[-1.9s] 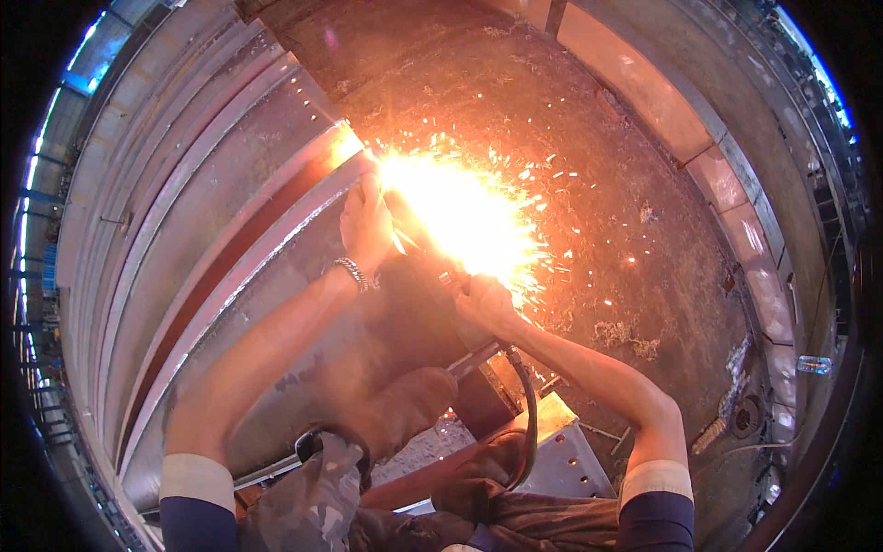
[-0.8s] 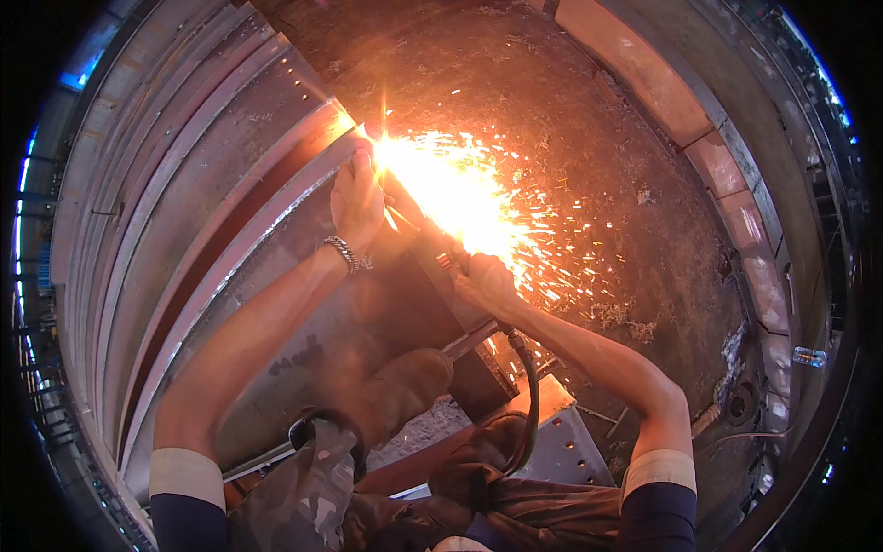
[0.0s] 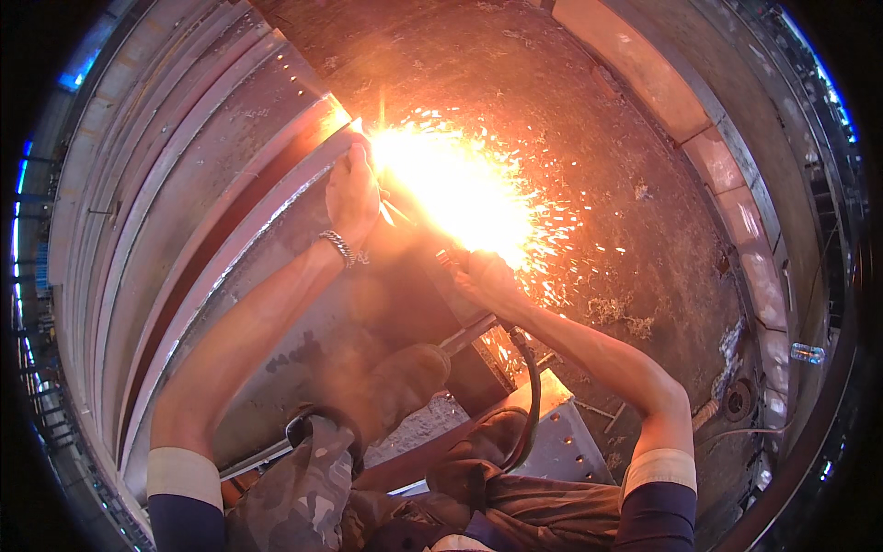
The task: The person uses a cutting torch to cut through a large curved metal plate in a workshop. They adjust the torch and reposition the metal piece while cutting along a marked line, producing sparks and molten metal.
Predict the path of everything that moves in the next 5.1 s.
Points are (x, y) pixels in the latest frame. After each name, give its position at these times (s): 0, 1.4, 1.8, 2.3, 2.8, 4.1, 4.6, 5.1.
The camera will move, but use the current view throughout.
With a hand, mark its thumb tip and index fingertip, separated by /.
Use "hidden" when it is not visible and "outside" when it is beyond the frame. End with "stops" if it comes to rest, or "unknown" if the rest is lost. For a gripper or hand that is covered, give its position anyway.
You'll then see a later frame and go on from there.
gas cutting torch with hose: (454, 247) (461, 249) (462, 249) (463, 251) (465, 255) (471, 258) stops
right hand: (442, 262)/(452, 264) (449, 265)/(470, 279) (462, 271)/(473, 279) (465, 273)/(470, 278) (451, 268)/(479, 285) (466, 266)/(483, 289) (465, 264)/(485, 295) (467, 271)/(487, 293)

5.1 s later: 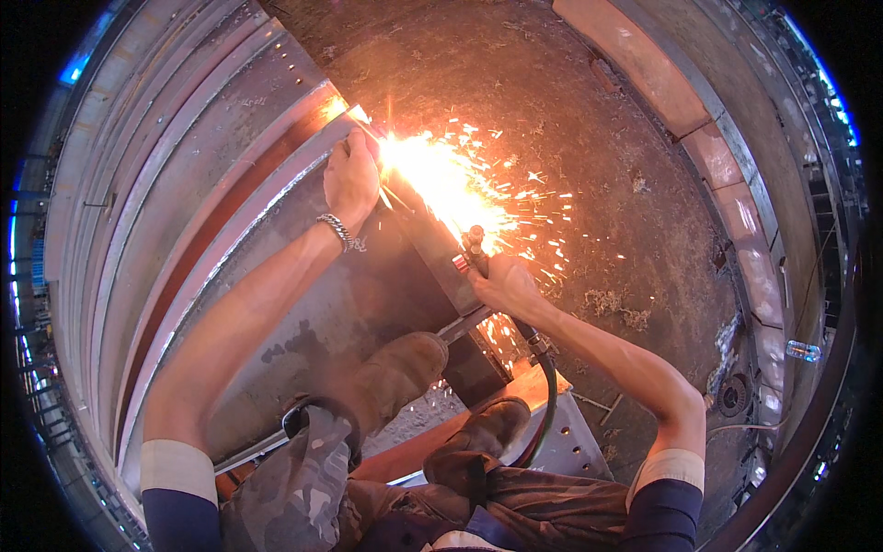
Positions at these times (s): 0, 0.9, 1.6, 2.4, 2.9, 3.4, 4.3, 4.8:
gas cutting torch with hose: (472, 250) (476, 254) (499, 247) (475, 253) (471, 256) stops
right hand: (465, 258)/(485, 281) (473, 275)/(485, 281) (499, 280)/(510, 273) (482, 283)/(490, 279) (476, 287)/(486, 280) (474, 288)/(487, 282) (473, 286)/(486, 285) (474, 287)/(494, 300)

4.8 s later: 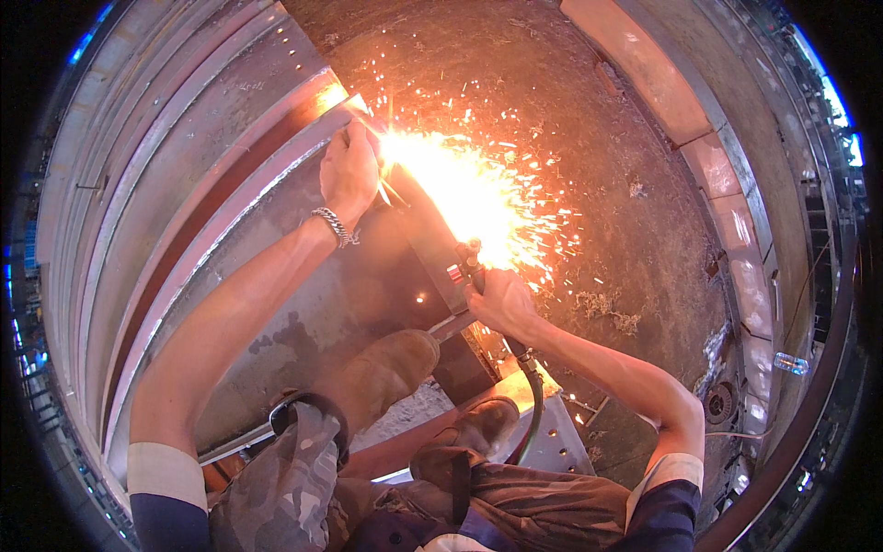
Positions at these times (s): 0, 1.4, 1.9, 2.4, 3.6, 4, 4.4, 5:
gas cutting torch with hose: (468, 258) (471, 260) (471, 260) (473, 262) (476, 273) stops
right hand: (468, 286)/(488, 299) (472, 289)/(484, 297) (474, 290)/(480, 290) (475, 292)/(490, 302) (480, 304)/(491, 311) (480, 299)/(488, 305) (481, 302)/(494, 309) (484, 304)/(501, 315)

